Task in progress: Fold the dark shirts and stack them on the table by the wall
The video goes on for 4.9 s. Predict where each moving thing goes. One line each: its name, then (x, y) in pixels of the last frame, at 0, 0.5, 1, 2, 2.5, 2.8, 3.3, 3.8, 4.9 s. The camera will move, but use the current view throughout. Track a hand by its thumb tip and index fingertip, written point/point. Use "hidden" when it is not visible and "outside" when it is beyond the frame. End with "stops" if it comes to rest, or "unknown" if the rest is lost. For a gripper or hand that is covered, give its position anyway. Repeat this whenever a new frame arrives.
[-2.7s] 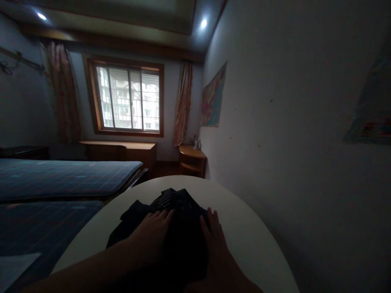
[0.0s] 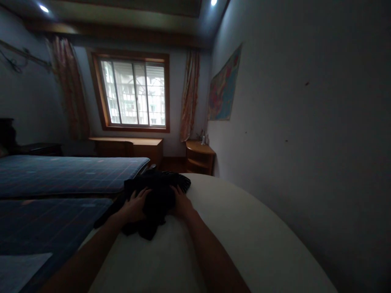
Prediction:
pile of dark shirts: (155, 199) (148, 217) stops
dark navy collared shirt: hidden hidden hidden hidden hidden hidden (176, 191) (185, 217) (185, 233)
right hand: (166, 217)/(171, 186) (194, 224)/(195, 204) (212, 245)/(212, 224) (207, 241)/(208, 221) (206, 241)/(208, 220) (207, 241)/(208, 221) (207, 239)/(209, 219) (213, 227)/(209, 220) (209, 251)/(201, 233)

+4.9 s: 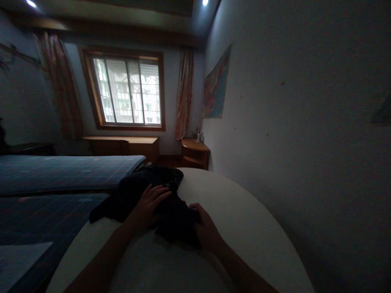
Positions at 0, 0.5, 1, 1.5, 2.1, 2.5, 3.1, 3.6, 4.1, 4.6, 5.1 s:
dark navy collared shirt: (174, 213) (197, 198) (189, 204) (199, 232) (187, 243) (172, 238) (178, 246) (178, 240) (183, 247) (187, 242) (190, 244)
left hand: (160, 208)/(171, 193) (146, 200)/(151, 182) (172, 208)/(177, 207) (194, 236)/(199, 225) (183, 227)/(188, 214) (175, 216)/(179, 213) (183, 213)/(186, 207) (172, 197)/(170, 195) (174, 218)/(175, 210) (172, 209)/(170, 189) (184, 242)/(193, 245)
right hand: (194, 226)/(188, 212) (246, 191)/(247, 181) (211, 207)/(220, 188) (211, 205)/(209, 203) (205, 248)/(198, 209) (213, 213)/(210, 211) (211, 207)/(203, 199) (211, 205)/(210, 206) (218, 210)/(222, 189) (230, 198)/(234, 189) (238, 214)/(229, 202)

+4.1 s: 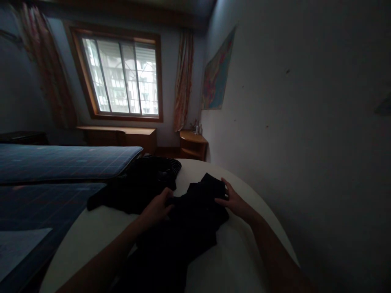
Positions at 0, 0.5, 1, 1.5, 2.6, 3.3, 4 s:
dark navy collared shirt: (181, 232) (184, 227) (188, 229) (191, 228) (194, 230) (192, 219) (191, 222)
left hand: (172, 206)/(173, 199) (170, 197)/(168, 178) (182, 228)/(190, 230) (168, 193)/(172, 196) (180, 200)/(188, 194) (182, 164)/(187, 163) (169, 202)/(175, 196)
right hand: (215, 198)/(220, 178) (227, 187)/(231, 179) (234, 202)/(226, 191) (233, 192)/(233, 188) (217, 204)/(223, 194) (219, 202)/(227, 188) (241, 212)/(231, 205)

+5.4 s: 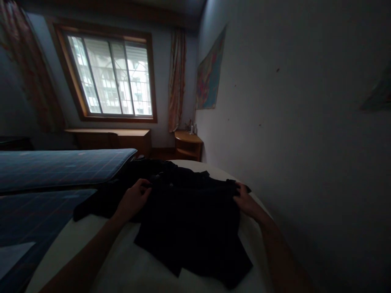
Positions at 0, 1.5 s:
left hand: (151, 188)/(149, 185) (184, 261)/(189, 248)
right hand: (235, 196)/(233, 182) (199, 235)/(191, 227)

